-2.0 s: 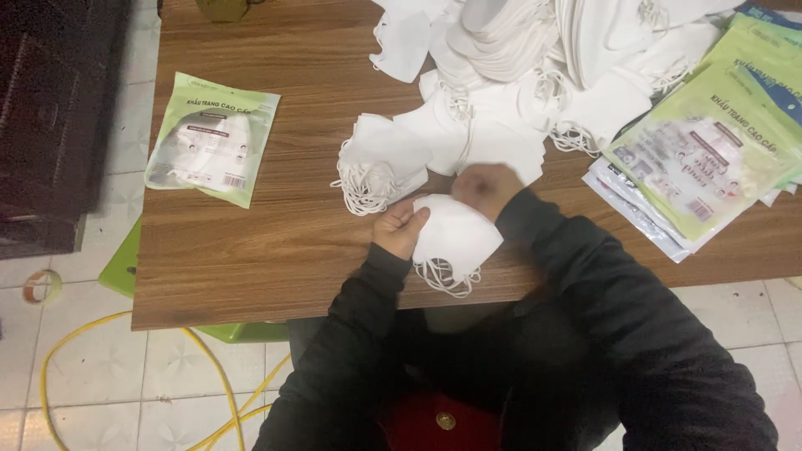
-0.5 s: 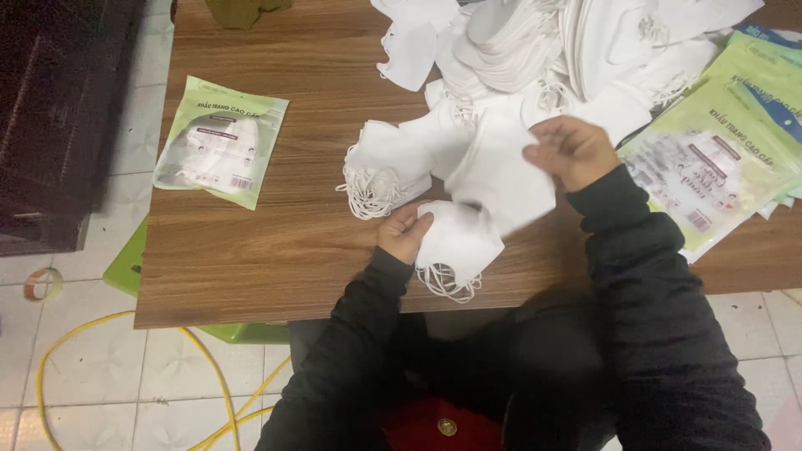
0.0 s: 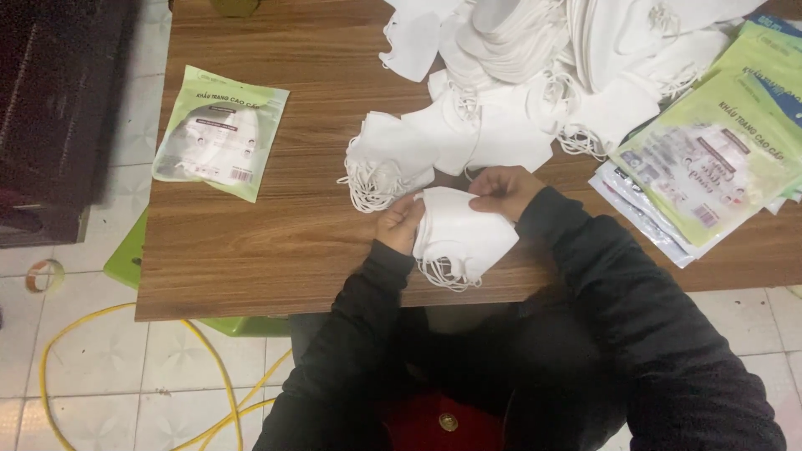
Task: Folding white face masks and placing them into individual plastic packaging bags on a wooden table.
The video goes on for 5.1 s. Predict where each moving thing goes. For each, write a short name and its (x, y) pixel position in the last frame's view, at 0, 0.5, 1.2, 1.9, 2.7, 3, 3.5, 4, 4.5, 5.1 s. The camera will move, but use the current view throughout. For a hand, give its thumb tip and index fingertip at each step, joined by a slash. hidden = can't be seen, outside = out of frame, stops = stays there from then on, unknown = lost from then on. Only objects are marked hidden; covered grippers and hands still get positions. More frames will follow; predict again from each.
right hand: (466, 207)/(472, 197) (463, 208)/(468, 198) (449, 220)/(435, 193) (451, 222)/(443, 210) (456, 203)/(451, 191) (451, 207)/(445, 199) (448, 208)/(448, 199) (446, 207)/(448, 203) (455, 203)/(457, 197) (498, 152)/(507, 132)

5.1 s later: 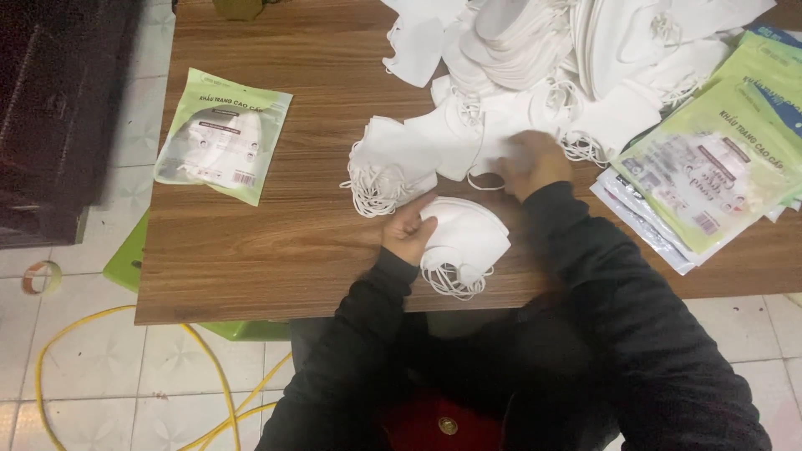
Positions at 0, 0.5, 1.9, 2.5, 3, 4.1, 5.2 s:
white face mask: hidden hidden (521, 164) (503, 184) (506, 171) (466, 232) (480, 226)
left hand: (430, 216)/(426, 192) (443, 226)/(446, 217) (440, 211)/(444, 220) (445, 217)/(446, 224) (444, 219)/(444, 226) (424, 203)/(436, 210) (428, 204)/(437, 213)
right hand: (500, 156)/(509, 136) (534, 146)/(540, 136) (495, 192)/(503, 191) (498, 180)/(506, 149) (497, 192)/(503, 178) (458, 217)/(447, 191) (475, 189)/(473, 183)

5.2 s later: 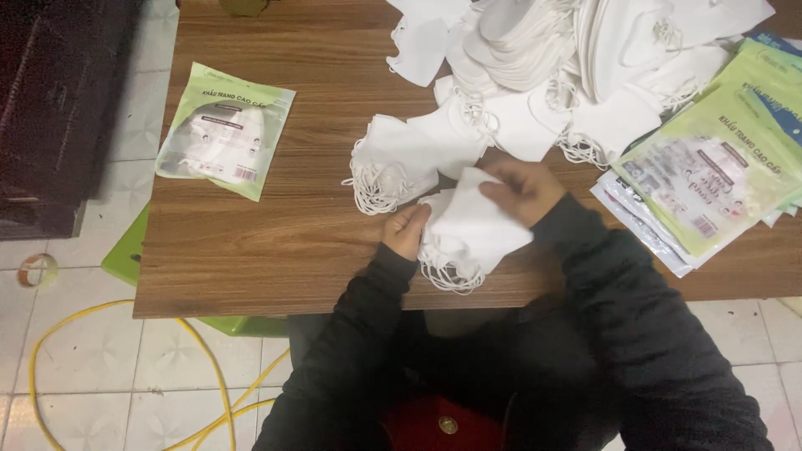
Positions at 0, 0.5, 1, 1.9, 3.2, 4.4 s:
white face mask: (482, 225) (479, 241) (481, 240) (475, 243) hidden hidden
left hand: (430, 203)/(439, 212) (437, 208)/(440, 214) (434, 208)/(439, 214) (437, 211)/(446, 216) stops
right hand: (478, 189)/(476, 182) (465, 211)/(470, 203) (472, 207)/(475, 198) (460, 213)/(465, 201) (472, 176)/(473, 169) (536, 176)/(553, 152)

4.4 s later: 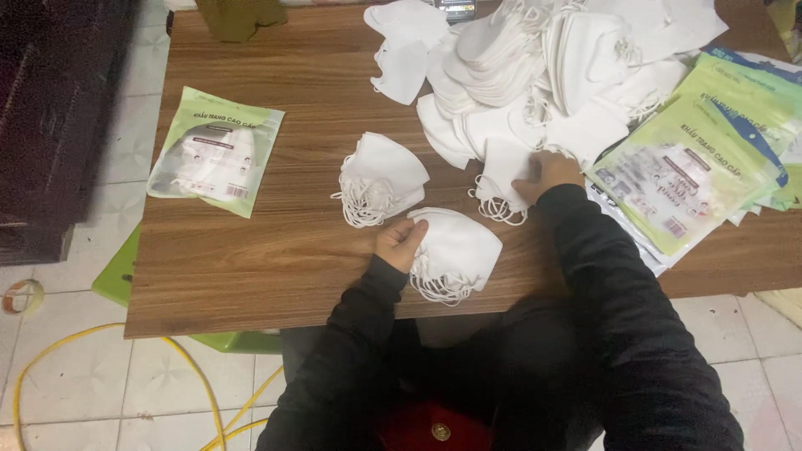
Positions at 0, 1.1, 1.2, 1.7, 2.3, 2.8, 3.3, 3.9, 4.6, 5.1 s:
white face mask: (509, 170) (459, 226) (458, 229) (459, 234) hidden hidden hidden hidden hidden hidden
white face mask: hidden (515, 167) (515, 167) (515, 167) (506, 174) (499, 181) (496, 195) (460, 236) hidden hidden
left hand: (426, 222)/(428, 226) (430, 227)/(410, 195) (426, 227)/(414, 203) (426, 225)/(422, 223) (431, 222)/(429, 219) stops
right hand: (516, 183)/(531, 160) (482, 210)/(482, 206) (475, 215)/(477, 212) (474, 218)/(477, 214) (520, 179)/(533, 155) (523, 172)/(530, 165) (513, 177)/(515, 168) (472, 215)/(477, 211) (507, 191)/(529, 159) (510, 181)/(521, 165)

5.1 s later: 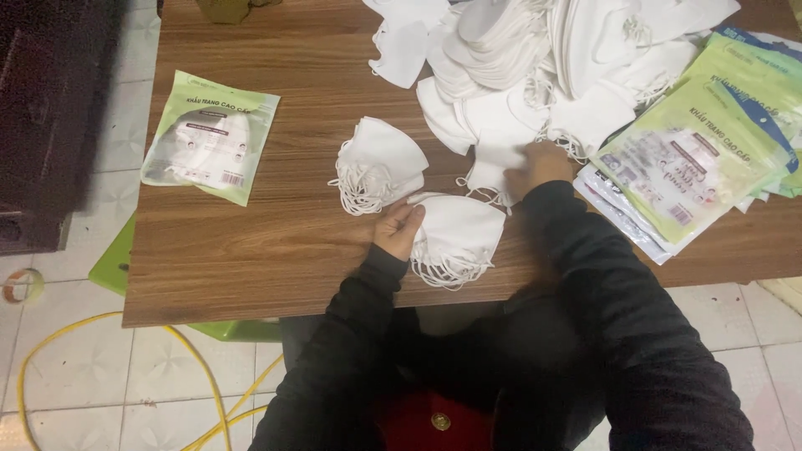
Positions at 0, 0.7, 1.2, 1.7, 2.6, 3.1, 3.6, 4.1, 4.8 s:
white face mask: (497, 167) (455, 227) (458, 230) hidden hidden hidden hidden hidden hidden
white face mask: hidden (503, 160) (503, 160) (498, 165) (461, 229) hidden hidden hidden hidden
small bunch of white face masks: hidden hidden hidden hidden hidden hidden (464, 189) (510, 150) (515, 152)
right hand: (509, 170)/(521, 153) (459, 216)/(464, 211) (456, 211)/(461, 200) (513, 169)/(526, 144) (464, 212)/(473, 214) (477, 182)/(480, 180) (474, 211)/(476, 192) (528, 148)/(539, 121) (540, 128)/(548, 121)

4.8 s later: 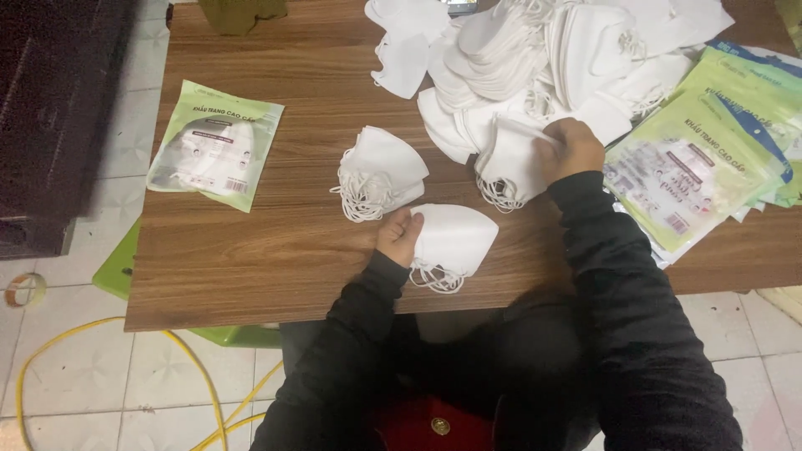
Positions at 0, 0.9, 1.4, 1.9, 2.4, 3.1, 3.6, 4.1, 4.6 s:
white face mask: (524, 148) (519, 154) (467, 240) (459, 239) hidden hidden hidden hidden hidden
white face mask: hidden hidden hidden hidden (517, 155) (522, 145) (458, 233) (454, 234) hidden
right hand: (540, 138)/(548, 131) (530, 150)/(538, 141) (459, 228)/(466, 216) (448, 225)/(457, 220) (532, 152)/(533, 145) (548, 134)/(558, 132) (468, 214)/(472, 207) (458, 220)/(466, 213) (523, 172)/(544, 143)

